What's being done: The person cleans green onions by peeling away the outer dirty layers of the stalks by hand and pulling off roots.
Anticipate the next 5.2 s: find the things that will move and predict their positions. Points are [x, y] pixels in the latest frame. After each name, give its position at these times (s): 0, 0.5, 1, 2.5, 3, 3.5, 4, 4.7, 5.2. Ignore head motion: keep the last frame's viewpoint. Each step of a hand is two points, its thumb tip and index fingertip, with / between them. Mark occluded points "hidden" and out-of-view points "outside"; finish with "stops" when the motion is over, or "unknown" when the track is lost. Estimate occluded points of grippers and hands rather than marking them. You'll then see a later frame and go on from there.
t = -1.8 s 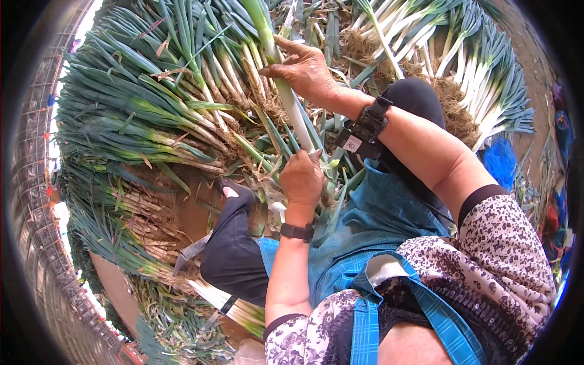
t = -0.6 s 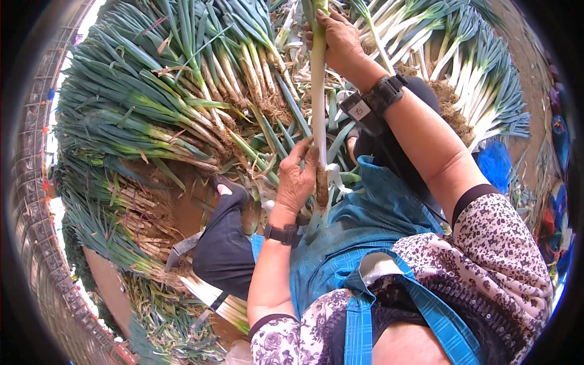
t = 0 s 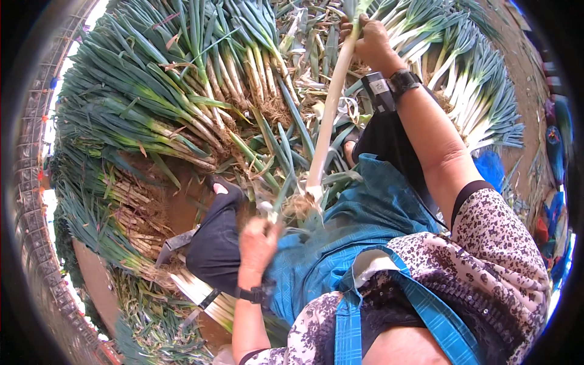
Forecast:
green onion with long white stalk: [342, 68] [337, 80] [341, 77] [353, 56] [220, 112] [200, 186] [183, 250] [205, 283] [213, 256]
left hand: [275, 217]/[271, 220] [320, 167]/[326, 179] [300, 157]/[338, 156] [298, 220]/[292, 221] [202, 99]/[200, 98] [145, 207]/[156, 199] [142, 270]/[144, 261] [164, 329]/[172, 320] [170, 311]/[167, 301]
right hand: [365, 13]/[351, 16] [345, 28]/[330, 33] [362, 37]/[357, 30] [363, 24]/[355, 25] [245, 118]/[222, 94] [284, 135]/[287, 119] [247, 195]/[243, 192] [286, 154]/[287, 157] [251, 199]/[258, 176]

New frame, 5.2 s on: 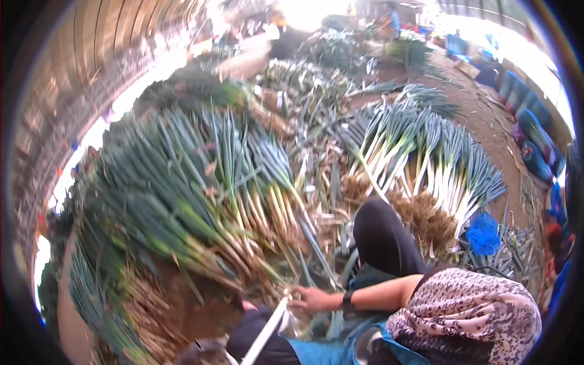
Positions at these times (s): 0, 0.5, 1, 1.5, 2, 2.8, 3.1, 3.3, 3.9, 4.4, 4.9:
green onion with long white stalk: [255, 349] [269, 325] [273, 328] outside hidden hidden hidden hidden hidden hidden hidden
thick green onion with a bent leaf: [297, 201] [297, 201] [297, 201] [297, 201] [300, 192] [310, 205] [317, 229] [311, 234] [304, 217] [314, 214] [312, 213]
left hand: outside [208, 359]/[206, 350] outside outside [190, 351]/[192, 347] [293, 215]/[300, 219] [302, 220]/[308, 221] [297, 216]/[306, 215] [298, 208]/[301, 206] [319, 223]/[312, 224] [317, 232]/[307, 229]
right hand: [288, 306]/[291, 290] [302, 280]/[298, 276] [307, 276]/[304, 276] [320, 268]/[331, 270] [319, 239]/[322, 241] [332, 279]/[337, 277] [351, 313]/[359, 308] [323, 243]/[329, 250] [357, 260]/[360, 254] [301, 189]/[305, 200] [301, 183]/[299, 193]

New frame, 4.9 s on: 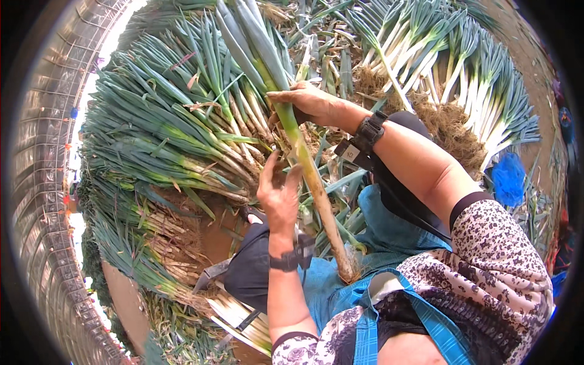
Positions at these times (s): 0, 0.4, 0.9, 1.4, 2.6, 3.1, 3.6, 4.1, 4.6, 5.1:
thick green onion with a bent leaf: [292, 132] [285, 131] [291, 127] [280, 144] [288, 143] [292, 144] [266, 164] [228, 214] [215, 251] [212, 257]
left hand: [295, 164]/[285, 158] [287, 145]/[282, 153] [298, 202]/[292, 205] [276, 152]/[280, 144] [300, 158]/[290, 154] [318, 205]/[320, 203] [275, 160]/[270, 157] [209, 200]/[225, 202] [190, 247]/[208, 238] [202, 240]/[202, 234]
right hand: [270, 97]/[272, 109] [271, 106]/[270, 106] [269, 109]/[277, 99] [260, 132]/[266, 119] [266, 120]/[269, 106] [268, 131]/[275, 120] [252, 157]/[252, 145] [289, 206]/[292, 203] [341, 187]/[343, 183] [291, 223]/[288, 213]

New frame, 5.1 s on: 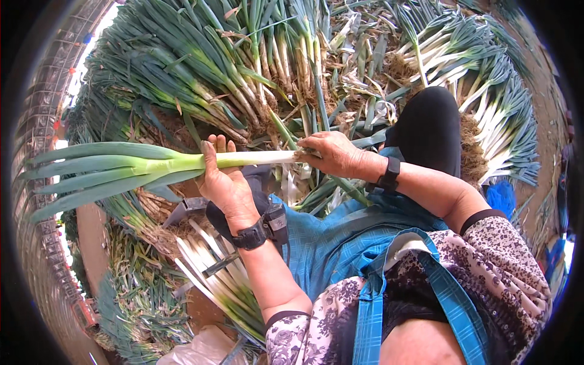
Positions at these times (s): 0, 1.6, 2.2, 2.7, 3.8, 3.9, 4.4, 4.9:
thick green onion with a bent leaf: [214, 161] [230, 228] [219, 243] [220, 251] [198, 265] [199, 263] [204, 263] [195, 267]
left hand: [204, 146]/[204, 142] [170, 252]/[189, 254] [159, 266]/[178, 259] [164, 262]/[177, 251] [139, 294]/[145, 286] [141, 292]/[148, 285] [146, 283]/[162, 284] [139, 303]/[155, 294]
right hand: [304, 159]/[304, 148] [328, 140]/[331, 136] [291, 199]/[282, 187] [297, 203]/[294, 196] [340, 150]/[339, 142] [311, 174]/[305, 158] [296, 193]/[297, 187] [295, 169]/[294, 168]

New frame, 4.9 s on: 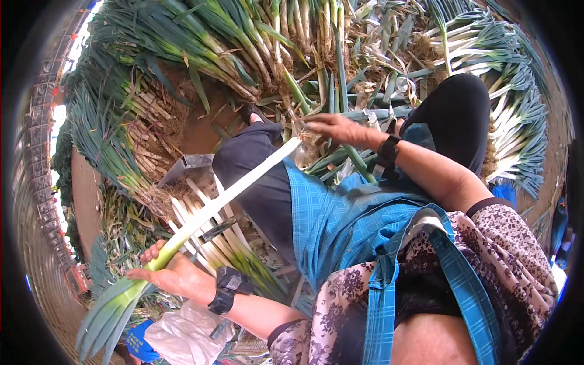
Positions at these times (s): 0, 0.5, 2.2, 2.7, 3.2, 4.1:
thick green onion with a bent leaf: [192, 228] [204, 160] [448, 26] stops
thick green onion with fanned leaves: hidden hidden [357, 10] [376, 46] [376, 80] [366, 58]
left hand: [124, 269]/[142, 258] [152, 160]/[156, 157] [337, 105]/[334, 107] [358, 89]/[343, 90] [372, 66]/[380, 75] [349, 42]/[351, 46]
right hand: [313, 127]/[310, 126] [340, 134]/[330, 120] [363, 63]/[363, 68] [374, 117]/[376, 118] [383, 118]/[390, 131] [368, 120]/[370, 130]

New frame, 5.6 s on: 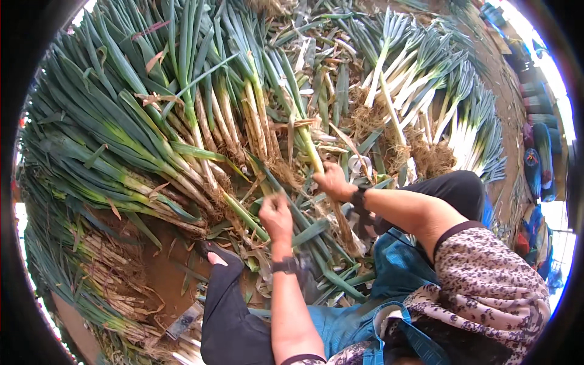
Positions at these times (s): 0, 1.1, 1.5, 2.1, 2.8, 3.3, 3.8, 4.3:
thick green onion with fanned leaves: [307, 139] [323, 172] [345, 159] [354, 161] [352, 181] [350, 185] [356, 194] [323, 201]
left hand: [285, 192]/[284, 199] [301, 166]/[314, 157] [350, 253]/[352, 245] [351, 184]/[361, 176] [355, 218]/[349, 215] [346, 208]/[334, 204] [340, 223]/[345, 218] [334, 248]/[327, 261]
right hand: [315, 178]/[317, 178] [366, 191]/[367, 189] [345, 99]/[341, 100] [352, 119]/[339, 118] [347, 119]/[327, 113] [359, 114]/[330, 117] [367, 120]/[332, 131] [319, 173]/[295, 152]

